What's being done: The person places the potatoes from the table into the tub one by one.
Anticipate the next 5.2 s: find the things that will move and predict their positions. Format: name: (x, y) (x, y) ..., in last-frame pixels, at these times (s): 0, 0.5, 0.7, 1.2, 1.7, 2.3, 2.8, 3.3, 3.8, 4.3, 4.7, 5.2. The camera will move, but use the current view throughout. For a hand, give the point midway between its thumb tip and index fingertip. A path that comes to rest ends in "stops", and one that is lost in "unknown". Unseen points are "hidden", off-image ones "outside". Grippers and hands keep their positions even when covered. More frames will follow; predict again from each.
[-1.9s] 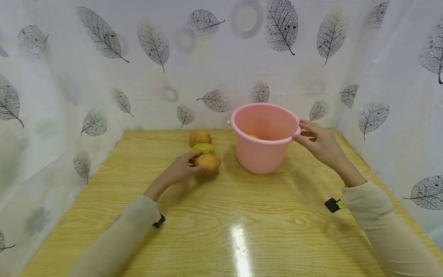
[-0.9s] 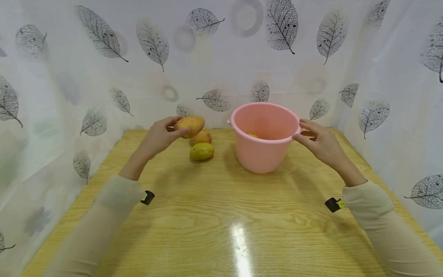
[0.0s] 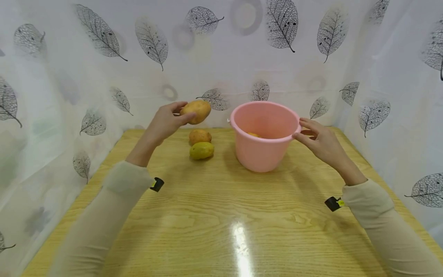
orange-brown potato: (196, 112) (212, 108) (219, 107) (237, 110) (254, 114) (267, 121) (263, 137) stops
left hand: (191, 108) (208, 105) (216, 104) (234, 106) (252, 109) (266, 116) (264, 112) (232, 106) (200, 115) (187, 124) (188, 134) (194, 143)

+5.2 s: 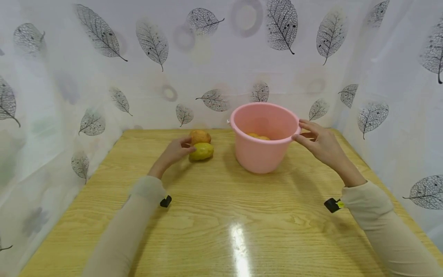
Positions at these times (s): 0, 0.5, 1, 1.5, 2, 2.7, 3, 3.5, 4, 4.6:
yellow-green potato: (201, 152) (202, 152) (203, 151) (205, 152) (206, 152) (208, 153) (206, 149) (196, 139) (187, 126) (179, 117)
left hand: (193, 143) (197, 147) (199, 149) (203, 151) (204, 151) (205, 153) (204, 151) (195, 141) (186, 129) (177, 118)

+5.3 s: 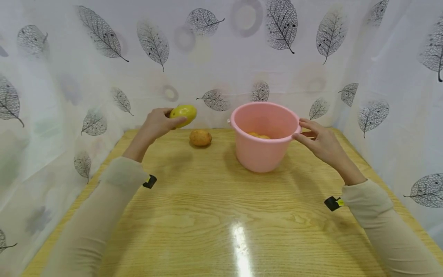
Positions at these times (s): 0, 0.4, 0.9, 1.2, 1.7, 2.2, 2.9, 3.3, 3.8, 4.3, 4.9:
yellow-green potato: (183, 115) (197, 111) (219, 108) (230, 108) (242, 109) (252, 111) (275, 134) stops
left hand: (182, 116) (197, 113) (219, 111) (230, 113) (242, 115) (251, 118) (272, 114) (259, 108) (219, 106) (200, 116) (197, 127)

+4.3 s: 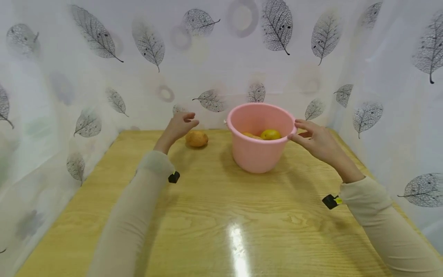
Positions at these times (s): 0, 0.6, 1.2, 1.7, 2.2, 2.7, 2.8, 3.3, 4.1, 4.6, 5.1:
orange-brown potato: (197, 139) (197, 139) (200, 138) (201, 137) (199, 138) (194, 134) (193, 134) (188, 127) (192, 114) (206, 104) (228, 101)
left hand: (196, 117) (193, 128) (195, 136) (198, 138) (198, 141) (190, 134) (188, 132) (182, 124) (189, 111) (204, 101) (228, 99)

